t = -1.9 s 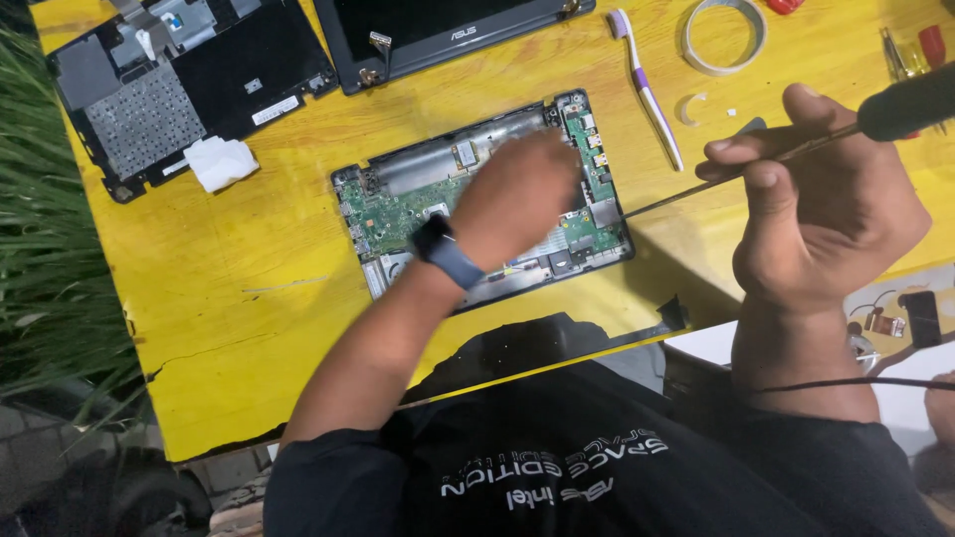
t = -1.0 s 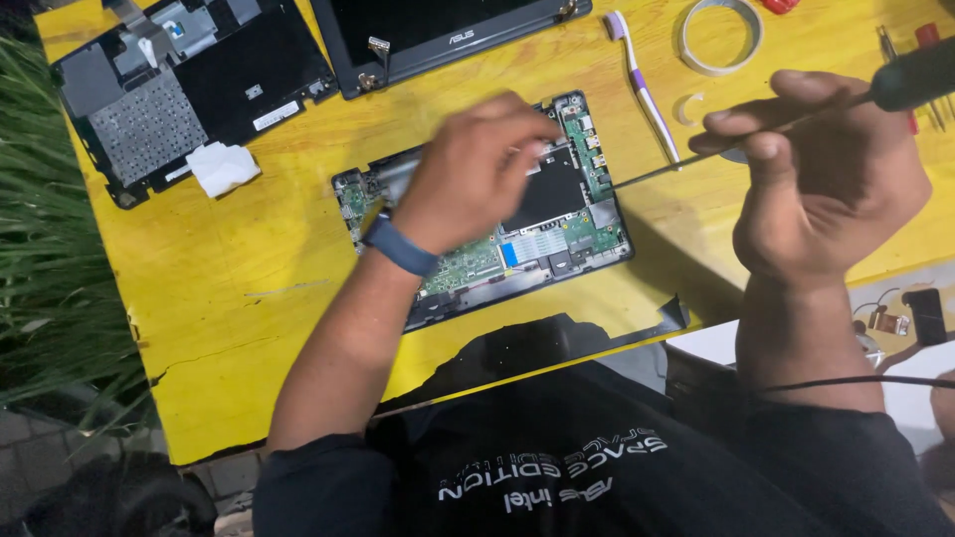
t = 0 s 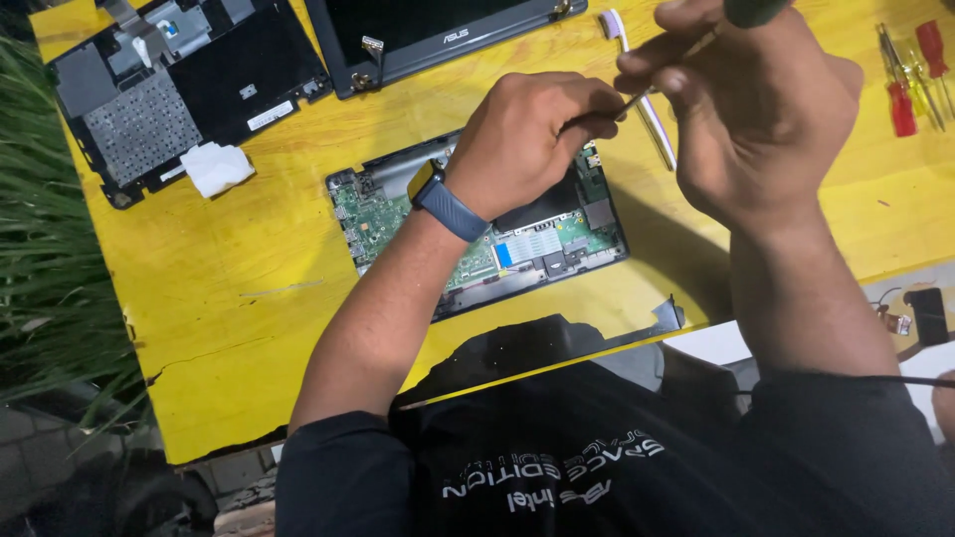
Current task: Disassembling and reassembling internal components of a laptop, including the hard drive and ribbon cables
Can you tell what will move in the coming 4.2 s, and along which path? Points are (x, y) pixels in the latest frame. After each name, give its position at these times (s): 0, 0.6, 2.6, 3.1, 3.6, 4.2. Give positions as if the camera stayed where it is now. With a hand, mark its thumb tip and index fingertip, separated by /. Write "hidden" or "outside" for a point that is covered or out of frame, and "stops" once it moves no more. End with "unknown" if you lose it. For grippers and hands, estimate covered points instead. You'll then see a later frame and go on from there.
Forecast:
teal-handled screwdriver: (710, 33) (629, 34) hidden (620, 15) (623, 11) (635, 5)
left hand: (611, 122)/(620, 112) (590, 78)/(600, 71) (615, 52)/(610, 45) (615, 61)/(605, 46) (572, 68)/(582, 58) (564, 105)/(563, 102)
right hand: (674, 50)/(688, 24) outside/(631, 5) unknown

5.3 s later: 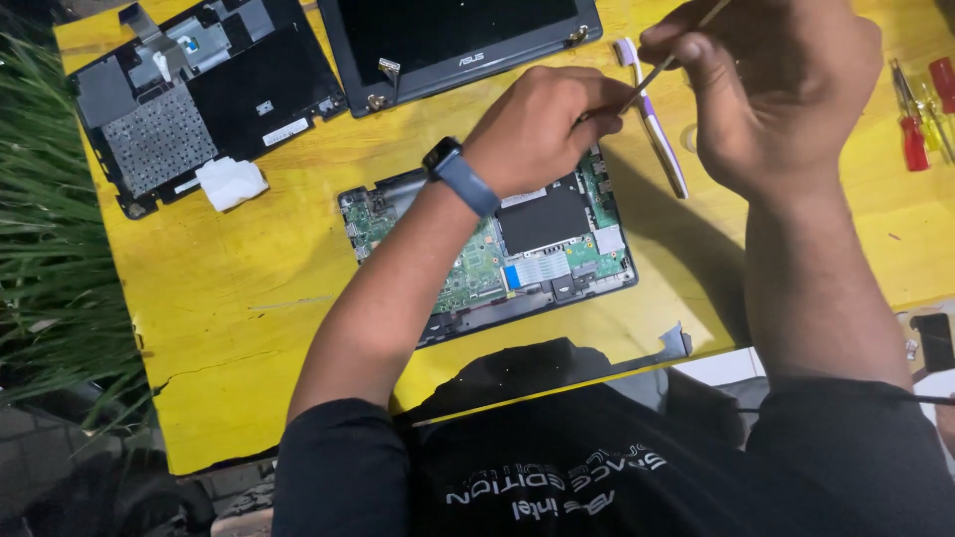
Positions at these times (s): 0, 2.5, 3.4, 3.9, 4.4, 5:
teal-handled screwdriver: (710, 15) hidden (703, 181) stops
green L-shaped port circuit board: (601, 203) (607, 206) (635, 212) (645, 224) (692, 299) (678, 307)
left hand: (621, 119)/(634, 100) (584, 129)/(605, 117) (615, 127)/(622, 102) (637, 141)/(645, 116) (608, 232)/(643, 201) (601, 270)/(618, 245)

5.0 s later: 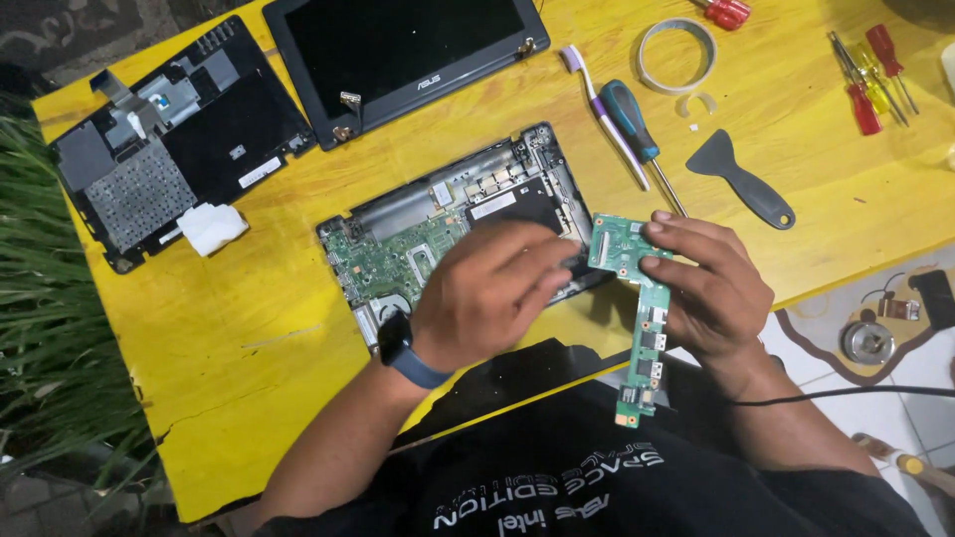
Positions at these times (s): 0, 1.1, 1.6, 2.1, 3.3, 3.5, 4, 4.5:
green L-shaped port circuit board: (651, 298) (637, 194) (624, 198) (622, 200) (633, 195) (639, 197) (681, 315) (684, 359)
white ribbon cable with blue ends: (515, 281) (515, 281) (502, 260) (506, 269) (530, 260) (530, 262) (549, 270) (581, 284)
left hand: (566, 271)/(580, 246) (543, 270)/(537, 248) (505, 268)/(514, 265) (474, 282)/(489, 287) (533, 264)/(531, 261) (540, 257)/(537, 258) (556, 268)/(569, 257) (576, 333)/(585, 320)
right hand: (623, 283)/(638, 263) (627, 240)/(624, 225) (619, 243)/(617, 228) (613, 242)/(613, 228) (621, 240)/(620, 223) (627, 237)/(625, 222) (657, 316)/(643, 275) (664, 346)/(657, 317)

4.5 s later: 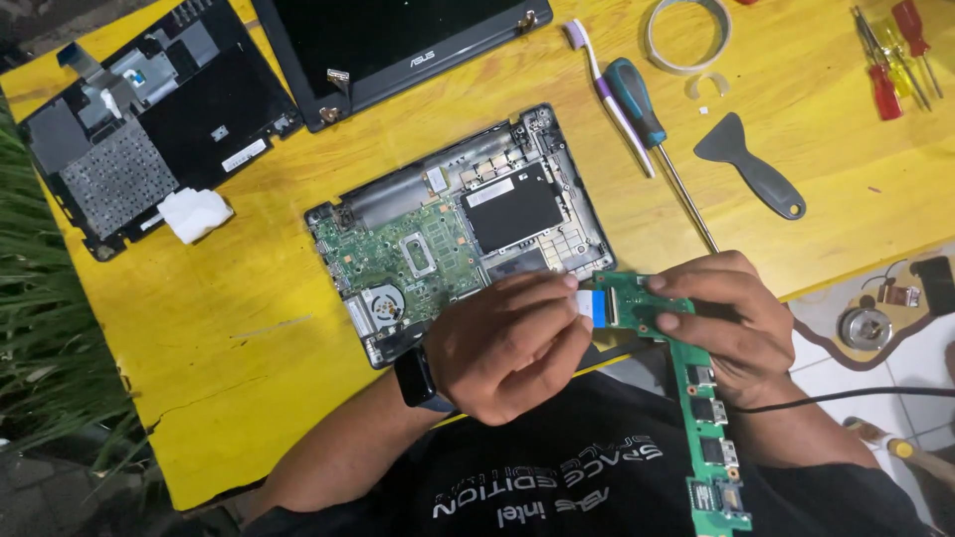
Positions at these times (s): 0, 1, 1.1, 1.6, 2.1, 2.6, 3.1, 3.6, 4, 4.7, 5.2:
white ribbon cable with blue ends: (585, 306) (598, 319) (600, 318) (595, 320) (596, 319) (594, 316) (594, 317) (595, 317) (594, 319) (591, 315) (587, 310)
left hand: (576, 337)/(586, 323) (581, 360)/(596, 334) (579, 360)/(597, 337) (581, 361)/(596, 338) (584, 350)/(594, 331) (591, 346)/(593, 332) (595, 345)/(590, 335) (591, 346)/(587, 337) (590, 353)/(590, 340) (590, 361)/(596, 334) (583, 347)/(599, 325)
right hand: (668, 349)/(662, 318) (675, 349)/(669, 325) (673, 352)/(669, 325) (672, 354)/(670, 323) (668, 356)/(667, 323) (666, 348)/(667, 320) (669, 348)/(667, 320) (676, 367)/(668, 318) (680, 371)/(671, 317) (664, 344)/(658, 319) (657, 349)/(656, 320)

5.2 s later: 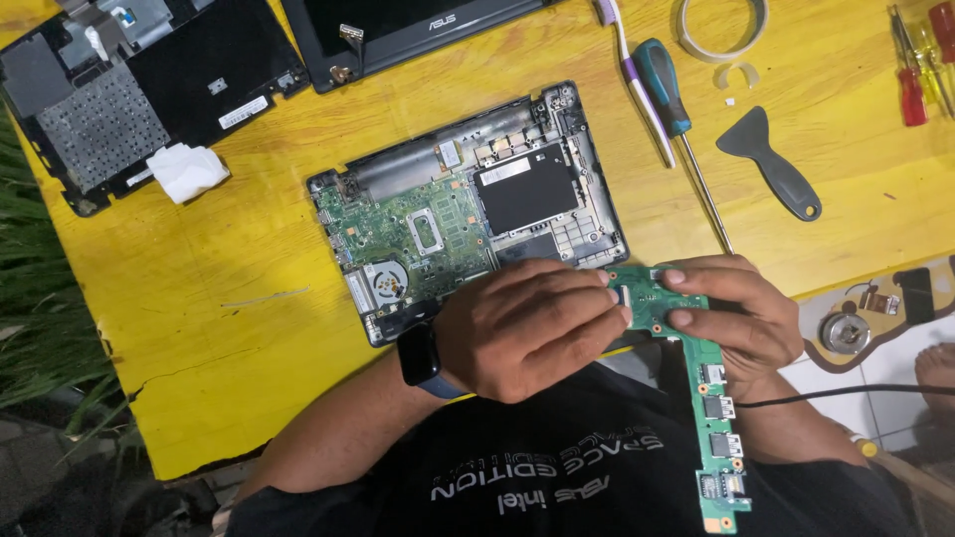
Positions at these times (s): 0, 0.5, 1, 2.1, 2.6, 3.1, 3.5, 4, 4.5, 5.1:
green L-shaped port circuit board: (701, 358) (693, 352) (677, 204) (596, 171) (596, 177) (590, 175) (585, 179) (586, 179) (584, 176) (582, 172)
white ribbon cable with blue ends: (615, 297) (609, 302) (530, 246) stops
left hand: (608, 335)/(626, 314) (588, 312)/(606, 294) (511, 274)/(515, 230) (497, 277)/(497, 243) (516, 276)/(511, 251) (503, 267)/(513, 257) (493, 268)/(507, 262) (500, 268)/(516, 263) (501, 272)/(516, 264) (502, 270)/(514, 256)
right hand: (673, 342)/(673, 312) (669, 335)/(673, 311) (651, 231)/(662, 227) (604, 218)/(612, 181) (613, 221)/(614, 180) (604, 220)/(613, 197) (594, 233)/(604, 194) (590, 231)/(593, 203) (589, 232)/(593, 203) (593, 226)/(591, 196)

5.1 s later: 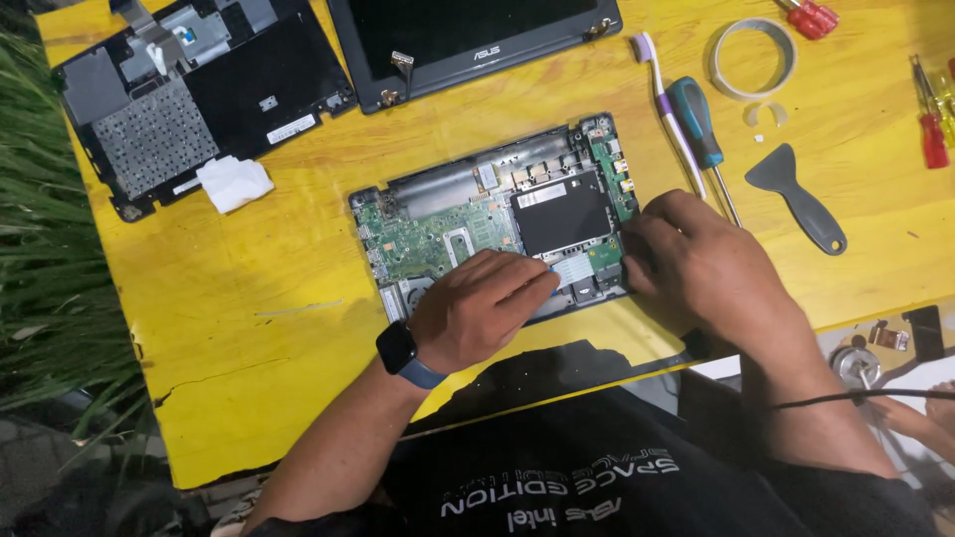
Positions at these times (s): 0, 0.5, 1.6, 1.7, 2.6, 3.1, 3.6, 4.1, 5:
left hand: (541, 291)/(555, 278) (540, 287)/(554, 279) (554, 295)/(569, 284) (553, 294)/(567, 283) (554, 296)/(569, 287) (541, 294)/(553, 287) (537, 280)/(547, 274) (536, 278)/(545, 261) (602, 278)/(590, 244)
right hand: (630, 253)/(629, 223) (625, 253)/(631, 225) (629, 256)/(634, 231) (630, 255)/(635, 229) (619, 169)/(642, 169) (619, 176)/(641, 170) (618, 170)/(639, 164) (621, 164)/(637, 161) (636, 259)/(634, 223)

